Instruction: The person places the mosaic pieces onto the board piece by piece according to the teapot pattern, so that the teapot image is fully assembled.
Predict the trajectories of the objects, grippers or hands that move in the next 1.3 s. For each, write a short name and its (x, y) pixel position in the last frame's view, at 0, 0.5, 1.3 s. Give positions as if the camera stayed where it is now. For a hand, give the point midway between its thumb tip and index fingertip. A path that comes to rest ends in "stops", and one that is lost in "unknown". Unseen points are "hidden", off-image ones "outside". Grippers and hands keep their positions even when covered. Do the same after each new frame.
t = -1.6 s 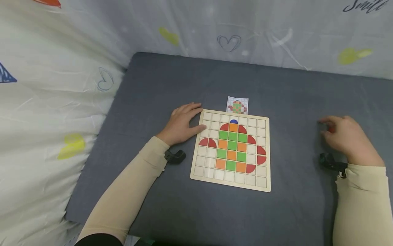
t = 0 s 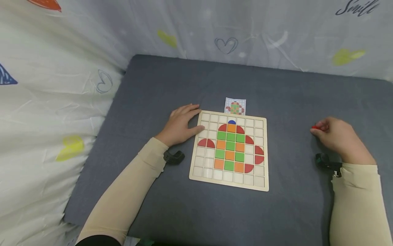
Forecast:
red quarter-circle mosaic piece: (316, 127) (296, 120) (227, 141)
right hand: (316, 129) (291, 122) (225, 145)

